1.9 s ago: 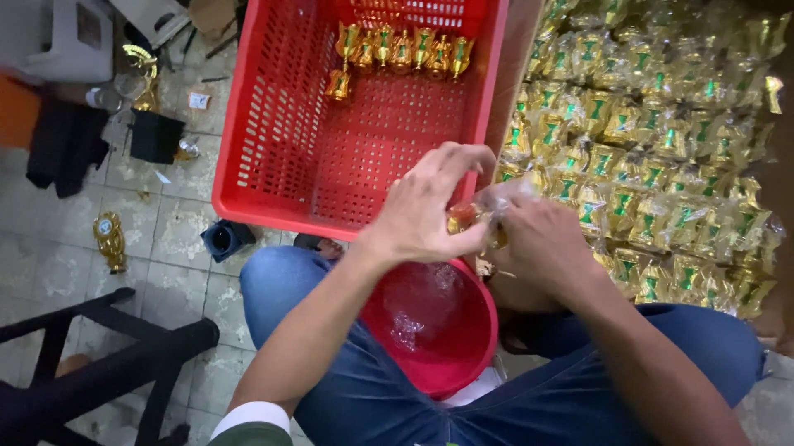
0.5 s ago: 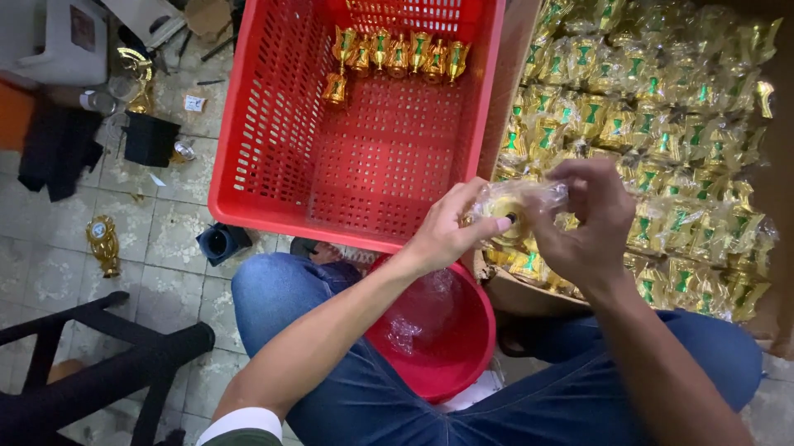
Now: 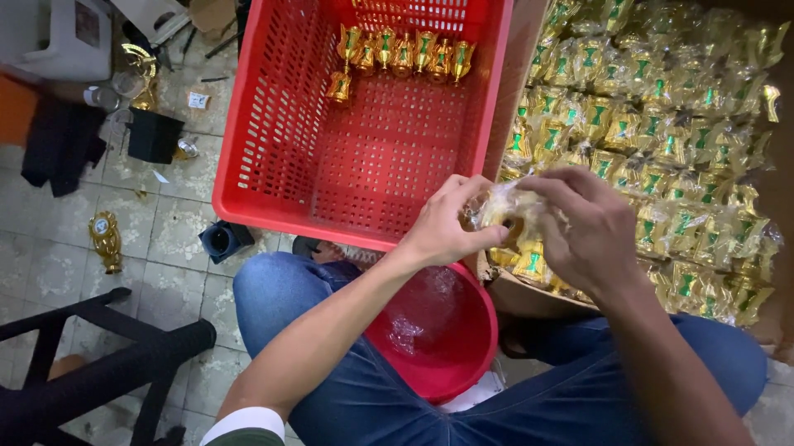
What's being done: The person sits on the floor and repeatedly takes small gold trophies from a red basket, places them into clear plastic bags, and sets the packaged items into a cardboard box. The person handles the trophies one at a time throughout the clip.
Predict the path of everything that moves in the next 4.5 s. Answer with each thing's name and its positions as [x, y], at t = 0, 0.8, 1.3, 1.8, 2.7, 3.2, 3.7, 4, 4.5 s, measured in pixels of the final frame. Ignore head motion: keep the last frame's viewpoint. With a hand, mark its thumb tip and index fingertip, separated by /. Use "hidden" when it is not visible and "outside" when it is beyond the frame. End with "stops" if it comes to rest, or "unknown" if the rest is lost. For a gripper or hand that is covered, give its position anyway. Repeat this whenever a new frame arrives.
small gold trophy with green emblem: [496, 217] [488, 221] [482, 212] [486, 213] [484, 202] [480, 202] [469, 213] [480, 206] [548, 168]
clear plastic bag: [505, 211] [495, 220] [489, 211] [495, 213] [492, 198] [487, 200] [474, 209] [485, 204] [548, 168]
left hand: [507, 236]/[495, 194] [495, 254]/[493, 188] [490, 242]/[491, 166] [502, 250]/[497, 173] [509, 238]/[488, 165] [504, 239]/[481, 170] [489, 251]/[480, 182] [510, 236]/[487, 174] [548, 207]/[511, 150]
right hand: [546, 199]/[520, 187] [523, 216]/[511, 184] [519, 209]/[525, 223] [512, 203]/[511, 206] [514, 193]/[520, 191] [509, 196]/[505, 190] [497, 199]/[504, 210] [508, 205]/[496, 198] [551, 197]/[555, 156]

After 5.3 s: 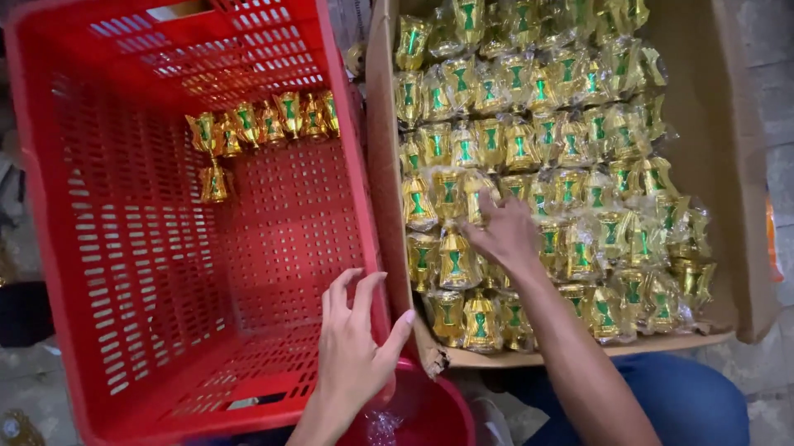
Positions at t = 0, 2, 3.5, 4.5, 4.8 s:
small gold trophy with green emblem: [480, 198] hidden [457, 252] hidden hidden
clear plastic bag: [480, 198] hidden [457, 252] hidden hidden
clear plastic bag: hidden [375, 415] [367, 278] [358, 267] [337, 283]
left hand: [410, 313]/[383, 278] [253, 442]/[241, 442] [371, 322]/[365, 340] [355, 321]/[350, 328] [389, 326]/[377, 331]
right hand: [459, 218]/[478, 191] [387, 420]/[395, 415] [418, 301]/[450, 323] [446, 265]/[453, 267] [423, 279]/[419, 283]

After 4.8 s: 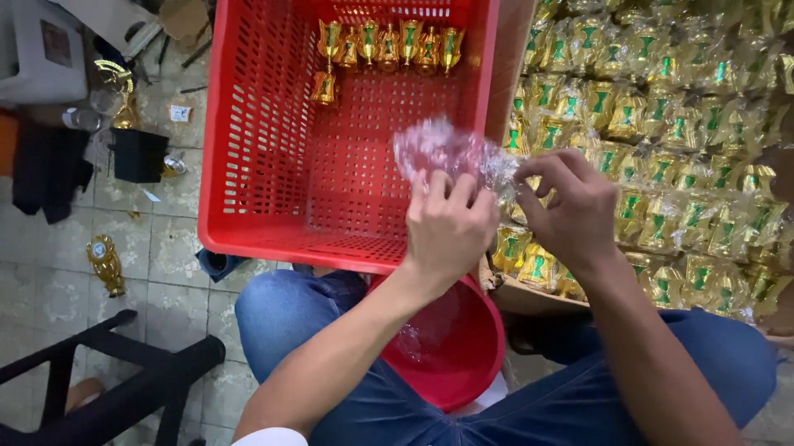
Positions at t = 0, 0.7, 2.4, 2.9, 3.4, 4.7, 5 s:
small gold trophy with green emblem: [324, 87] [324, 87] [324, 87] [329, 82] [329, 83] [545, 267] [555, 252]
clear plastic bag: [452, 154] [487, 185] hidden hidden hidden [438, 229] [441, 225]
left hand: [486, 202]/[476, 201] [537, 228]/[549, 193] unknown
right hand: [526, 173]/[524, 173] [540, 184]/[539, 182] [353, 113]/[358, 104] [329, 119]/[334, 98] [341, 103]/[348, 67] [527, 280]/[558, 211] [537, 266]/[563, 202]

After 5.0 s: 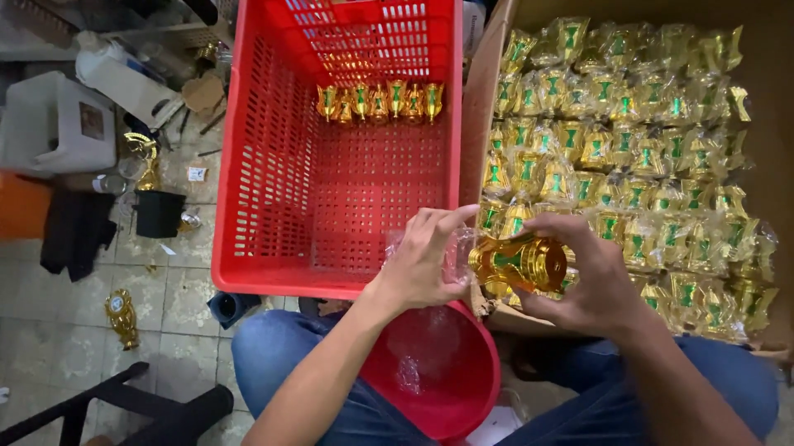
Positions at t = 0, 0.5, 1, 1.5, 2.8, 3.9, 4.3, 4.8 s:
small gold trophy with green emblem: [519, 264] [504, 245] [477, 208] [448, 179] [486, 190] [462, 240] [449, 270] [449, 253]
clear plastic bag: [428, 251] [405, 261] [445, 251] [427, 267] [498, 262] [441, 277] [440, 294] [444, 265]
left hand: [462, 281]/[475, 208] [471, 290]/[490, 216] [484, 252]/[465, 164] [470, 210]/[438, 127] [459, 219]/[462, 179] [447, 201]/[453, 201] [441, 204]/[444, 205] [446, 228]/[455, 225]
right hand: [514, 281]/[526, 222] [498, 264]/[514, 206] [470, 219]/[490, 178] [476, 230]/[475, 201] [502, 203]/[501, 154] [520, 233]/[487, 213] [513, 235]/[498, 197] [505, 235]/[487, 225]

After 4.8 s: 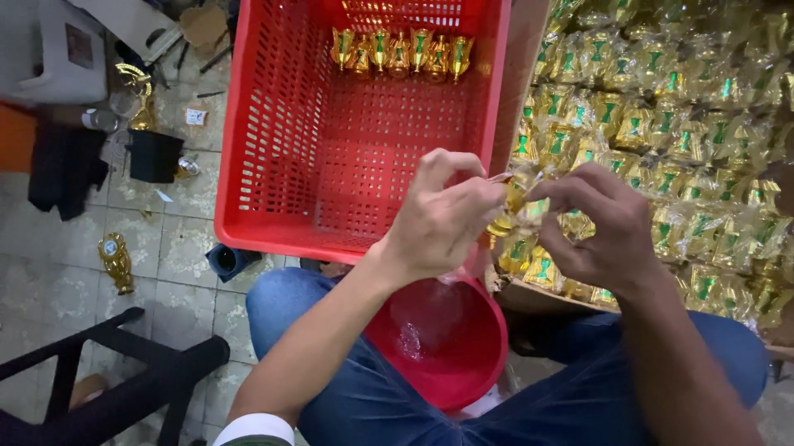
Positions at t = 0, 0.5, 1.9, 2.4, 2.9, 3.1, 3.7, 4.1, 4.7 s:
small gold trophy with green emblem: [494, 230] [509, 243] [477, 204] [484, 204] [469, 220] [470, 228] [479, 233] [481, 246] [490, 243]
clear plastic bag: [478, 242] [477, 250] [523, 175] [495, 167] [462, 198] [462, 206] [481, 214] [476, 225] [492, 214]
left hand: [489, 202]/[500, 199] [506, 212]/[527, 211] [493, 232]/[471, 190] [499, 208]/[482, 180] [447, 186]/[425, 196] [444, 197]/[435, 200] [490, 190]/[467, 203] [473, 214]/[447, 216] [490, 206]/[475, 208]
right hand: [546, 214]/[528, 202] [482, 247]/[482, 207] [600, 159]/[620, 156] [481, 206]/[490, 180] [446, 232]/[462, 203] [450, 237]/[462, 208] [493, 258]/[478, 214] [475, 263]/[474, 212] [479, 270]/[491, 220]

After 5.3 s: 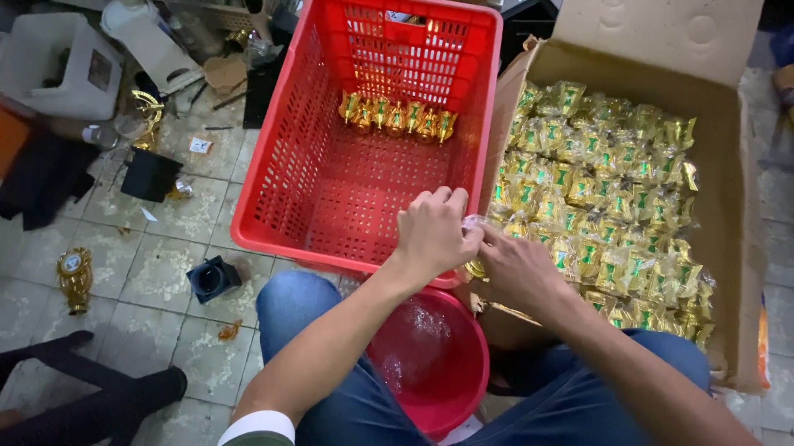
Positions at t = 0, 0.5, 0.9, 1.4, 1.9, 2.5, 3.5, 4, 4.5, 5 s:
small gold trophy with green emblem: [475, 261] [480, 261] [487, 254] [502, 233] [512, 227] [503, 232] [487, 240] [481, 236] [485, 223] [485, 239]
clear plastic bag: [474, 235] [483, 239] [493, 235] [513, 220] [522, 216] [508, 223] [495, 241] [487, 232] [494, 221] [489, 238]
left hand: [474, 226]/[459, 216] [471, 230]/[471, 225] [492, 236]/[487, 215] [489, 248]/[496, 208] [519, 252]/[515, 208] [509, 241]/[508, 217] [482, 262]/[498, 211] [493, 263]/[484, 221] [503, 249]/[493, 195] [495, 262]/[499, 204]
right hand: [459, 285]/[477, 251] [474, 283]/[489, 252] [474, 277]/[494, 256] [497, 255]/[496, 207] [521, 219]/[533, 189] [536, 208]/[516, 226] [505, 245]/[489, 233] [499, 231]/[510, 239] [510, 222]/[507, 218] [505, 230]/[494, 217]

